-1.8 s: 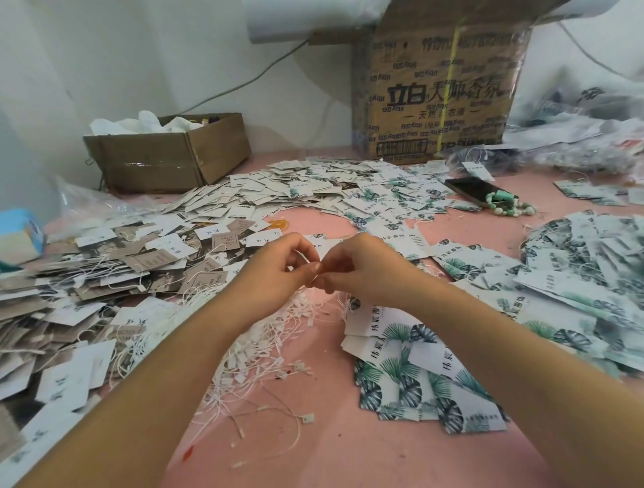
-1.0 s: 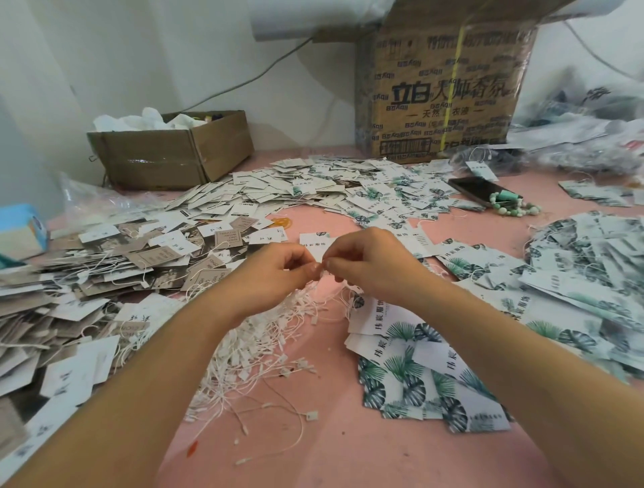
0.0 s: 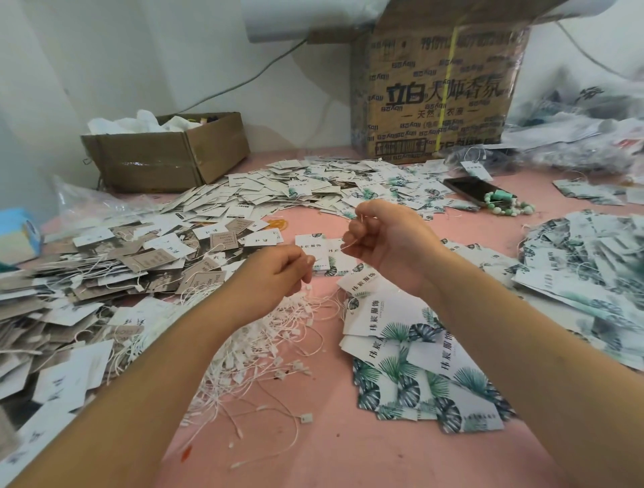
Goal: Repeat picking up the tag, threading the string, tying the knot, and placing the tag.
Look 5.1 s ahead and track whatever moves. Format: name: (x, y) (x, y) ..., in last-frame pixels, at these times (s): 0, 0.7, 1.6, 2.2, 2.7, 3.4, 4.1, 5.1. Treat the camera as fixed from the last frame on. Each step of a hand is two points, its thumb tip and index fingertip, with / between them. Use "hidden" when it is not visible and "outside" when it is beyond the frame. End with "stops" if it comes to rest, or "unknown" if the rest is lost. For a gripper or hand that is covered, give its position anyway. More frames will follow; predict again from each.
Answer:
thin white tag string: (348, 239) (391, 204) hidden hidden hidden hidden hidden hidden
left hand: (312, 255)/(308, 282) (314, 262)/(311, 273) (320, 267)/(296, 269) (300, 251)/(306, 252) (294, 296)/(301, 287) (330, 258)/(293, 231) (320, 255)/(295, 240) (298, 250)/(308, 234)
right hand: (351, 209)/(360, 216) (395, 211)/(389, 197) (391, 251)/(383, 234) (389, 226)/(390, 225) (398, 232)/(392, 235) (395, 237)/(390, 235) (396, 236)/(390, 236) (332, 268)/(336, 261)

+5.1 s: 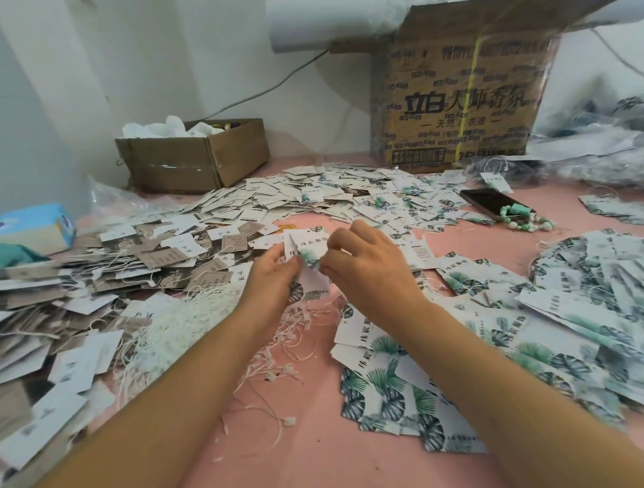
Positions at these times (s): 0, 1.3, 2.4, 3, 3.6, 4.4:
white leaf-print hang tag: (306, 262) (309, 265) (314, 265) (324, 271) (338, 274) (343, 276)
left hand: (300, 256)/(311, 241) (312, 261)/(319, 247) (318, 264)/(326, 249) (324, 271)/(319, 244) (337, 282)/(351, 244) (341, 283)/(353, 252)
right hand: (331, 276)/(334, 269) (344, 277)/(332, 268) (331, 279)/(332, 284) (369, 227)/(361, 220) (362, 244)/(354, 237) (354, 250)/(352, 260)

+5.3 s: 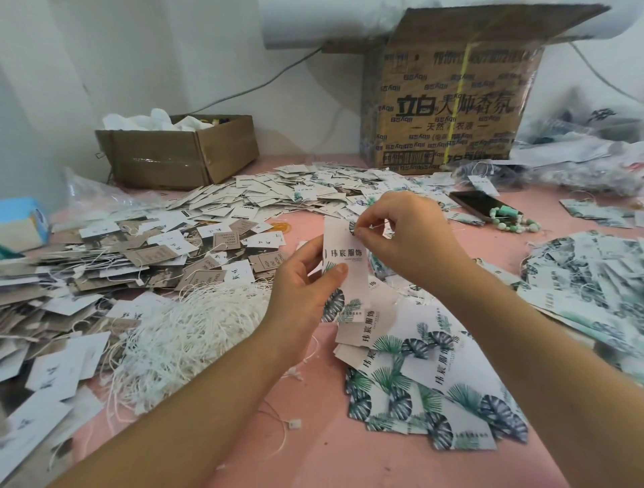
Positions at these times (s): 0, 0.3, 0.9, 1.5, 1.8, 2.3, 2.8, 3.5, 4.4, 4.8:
white leaf-print hang tag: (345, 272) (343, 273) (341, 278) (341, 280) (340, 280) (339, 287) (344, 289) (279, 268) (328, 302) (332, 303)
thin white tag string: hidden hidden hidden hidden hidden hidden (325, 245) (324, 223) (336, 245) (342, 249)
left hand: (346, 268)/(347, 234) (346, 263)/(346, 234) (344, 263)/(348, 236) (340, 257)/(346, 236) (339, 257)/(343, 235) (333, 251)/(332, 242) (321, 242)/(325, 248) (256, 219)/(258, 216) (337, 242)/(338, 235) (337, 243)/(340, 237)
right hand: (357, 224)/(352, 228) (354, 223)/(353, 229) (349, 232)/(347, 238) (352, 228)/(349, 236) (351, 231)/(349, 238) (331, 231)/(332, 232) (330, 241)/(329, 248) (374, 217)/(371, 224) (332, 232)/(329, 233) (333, 231)/(334, 237)

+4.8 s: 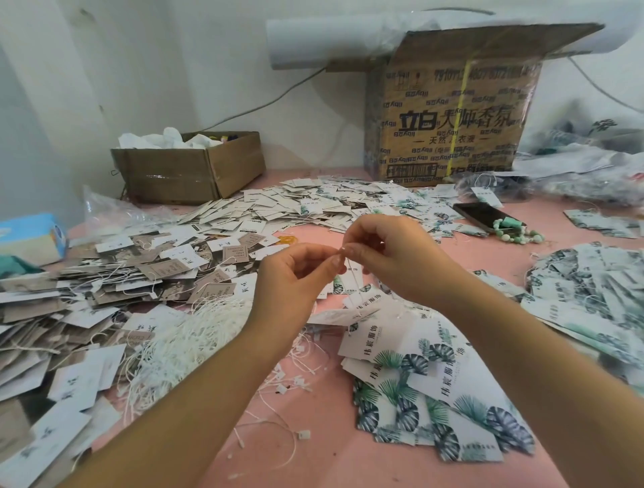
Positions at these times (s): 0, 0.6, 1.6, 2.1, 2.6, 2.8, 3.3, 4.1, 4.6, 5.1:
white leaf-print hang tag: (339, 316) (337, 315) (347, 295) (329, 267) (434, 338) (425, 350) stops
thin white tag string: (348, 264) (343, 265) (365, 223) (353, 233) (340, 274) (335, 288) (326, 318) (327, 294) (355, 263) (410, 230)
thin white tag string: hidden hidden hidden hidden hidden hidden hidden (327, 294) (355, 263) (410, 230)
left hand: (343, 257)/(346, 253) (338, 252)/(341, 252) (349, 305)/(357, 287) (339, 269)/(331, 242) (323, 342)/(331, 331) (323, 337)/(325, 332) (321, 330)/(323, 328) (326, 296)/(328, 290) (323, 288)/(325, 295) (320, 290)/(321, 297)
right hand: (339, 246)/(340, 252) (333, 249)/(338, 249) (371, 209)/(365, 211) (342, 237)/(331, 261) (412, 304)/(431, 313) (396, 292)/(416, 306) (336, 284)/(336, 289) (328, 287)/(325, 289) (348, 250)/(343, 248) (414, 212)/(413, 210)

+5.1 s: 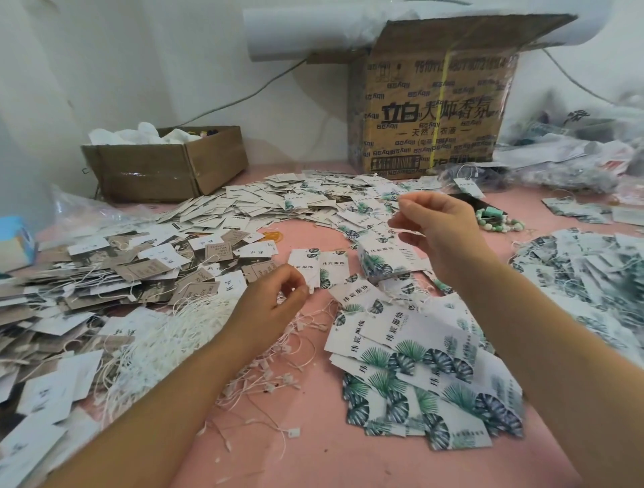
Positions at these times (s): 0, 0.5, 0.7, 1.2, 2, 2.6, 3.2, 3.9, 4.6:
white leaf-print hang tag: (305, 267) (305, 267) (305, 267) (299, 261) (292, 258) (290, 260) (279, 254) (305, 274) (303, 274)
thin white tag string: (395, 221) (378, 224) hidden hidden hidden hidden hidden hidden hidden
left hand: (306, 285)/(308, 292) (314, 289)/(306, 258) (315, 294)/(302, 263) (311, 282)/(302, 279) (307, 278)/(297, 277) (279, 282)/(281, 246) (283, 259)/(283, 265) (306, 277)/(323, 270) (308, 277)/(322, 275)
right hand: (399, 203)/(398, 201) (387, 235)/(374, 217) (397, 244)/(381, 228) (388, 278)/(379, 253) (339, 225)/(330, 227) (298, 281)/(292, 271) (296, 288)/(284, 271) (329, 269)/(310, 256) (317, 274)/(307, 264)

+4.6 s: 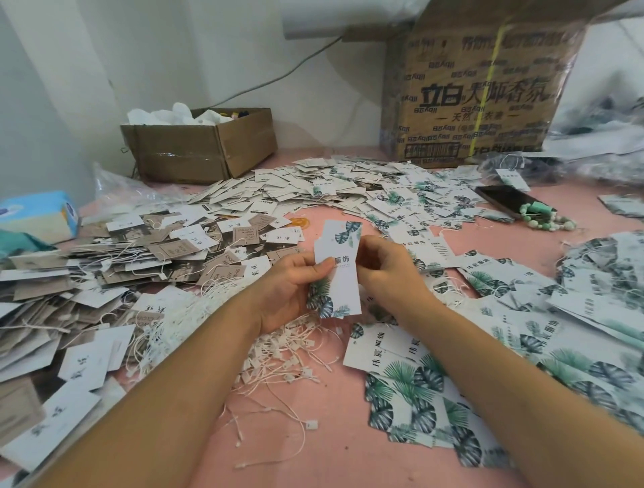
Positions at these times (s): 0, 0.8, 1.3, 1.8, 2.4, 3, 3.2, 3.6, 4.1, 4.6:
white leaf-print hang tag: (337, 269) (335, 258) (342, 267) (343, 270) (335, 266) (346, 270) (346, 269) (348, 269) (343, 271) (352, 282)
thin white tag string: hidden (368, 222) (353, 236) (347, 236) (340, 242) (352, 231) (352, 231) (356, 226) (343, 237) (337, 238)
left hand: (336, 267)/(349, 266) (333, 254)/(337, 254) (348, 258)/(337, 257) (356, 262)/(338, 255) (361, 269)/(354, 221) (352, 254)/(355, 218) (349, 253)/(355, 219) (339, 243)/(355, 216) (345, 244)/(339, 238) (336, 236)/(336, 238)
right hand: (344, 264)/(335, 254) (370, 215)/(370, 215) (354, 234)/(354, 236) (348, 234)/(348, 236) (343, 242)/(342, 242) (355, 230)/(353, 234) (355, 231)/(352, 233) (355, 230)/(353, 230) (347, 238)/(344, 237) (343, 238)/(338, 235)

